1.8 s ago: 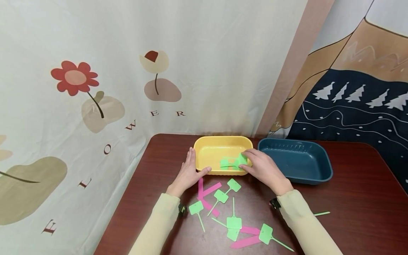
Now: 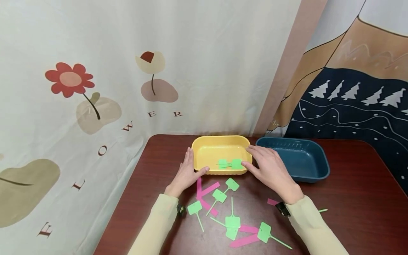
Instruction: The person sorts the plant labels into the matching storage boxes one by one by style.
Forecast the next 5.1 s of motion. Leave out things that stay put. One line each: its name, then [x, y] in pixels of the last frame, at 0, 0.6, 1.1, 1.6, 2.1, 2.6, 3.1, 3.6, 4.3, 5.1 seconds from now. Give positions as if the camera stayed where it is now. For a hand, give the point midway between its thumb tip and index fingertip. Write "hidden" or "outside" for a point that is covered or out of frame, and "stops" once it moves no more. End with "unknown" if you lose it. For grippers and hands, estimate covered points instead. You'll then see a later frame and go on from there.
green T-shaped plant label: [322, 210] [322, 210] [322, 210] [322, 210] [322, 210] [322, 210] [309, 216] [307, 215] [304, 212] [295, 192]
right hand: [239, 157] [260, 167] [281, 177] [298, 188] [307, 203] [310, 211] [312, 217] [314, 218] [315, 216] [309, 200]

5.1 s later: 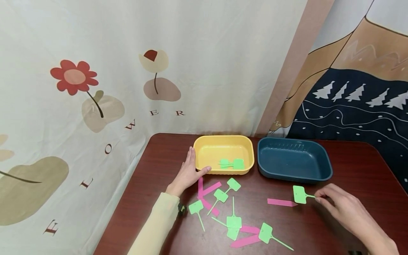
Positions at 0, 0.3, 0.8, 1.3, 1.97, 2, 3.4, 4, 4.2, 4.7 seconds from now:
green T-shaped plant label: [302, 195] [286, 184] [270, 173] [255, 162] [236, 157] [235, 157] [227, 164] stops
right hand: [311, 201] [294, 191] [278, 179] [262, 168] [241, 161] [241, 161] [232, 157] [239, 161] [242, 166] [237, 177]

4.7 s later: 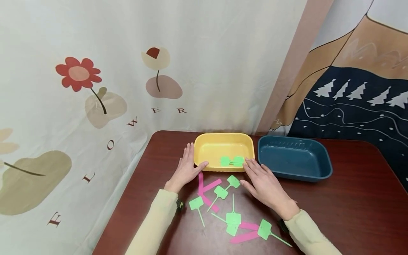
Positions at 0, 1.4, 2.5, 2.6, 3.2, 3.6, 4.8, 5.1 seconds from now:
green T-shaped plant label: [198, 205] [197, 206] [203, 221] [205, 220] [210, 204] [214, 187] [236, 160] [237, 161]
left hand: [194, 153] [198, 209] [196, 219] [197, 218] [200, 202] [207, 187] [227, 156] [225, 155]

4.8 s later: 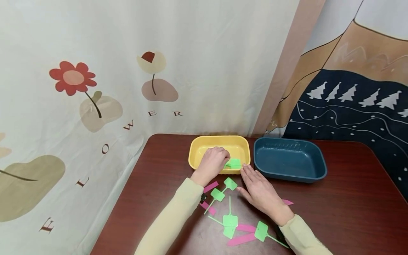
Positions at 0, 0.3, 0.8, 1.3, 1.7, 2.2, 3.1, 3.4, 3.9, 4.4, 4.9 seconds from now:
green T-shaped plant label: [232, 162] [232, 163] [233, 163] [223, 163] stops
left hand: [223, 159] [221, 157] [223, 158] [224, 155] [222, 159] [214, 177] [212, 202] [209, 200] [206, 203] [202, 199] [201, 197]

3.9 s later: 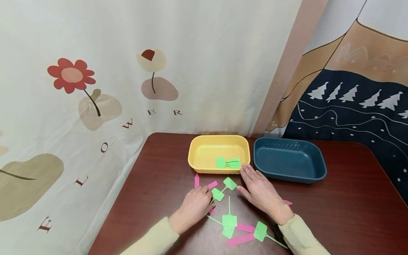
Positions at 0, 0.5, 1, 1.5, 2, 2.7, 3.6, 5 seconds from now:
green T-shaped plant label: [217, 196] [216, 194] [216, 199] [216, 197] [217, 197] [214, 189] [219, 167] [230, 158]
left hand: [206, 203] [202, 198] [200, 197] [201, 196] [201, 199] [198, 191] [202, 171] [214, 158]

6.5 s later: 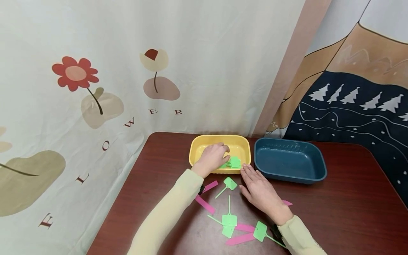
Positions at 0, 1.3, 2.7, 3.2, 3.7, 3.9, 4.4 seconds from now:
left hand: [223, 154] [224, 178] [217, 192] [212, 192] stops

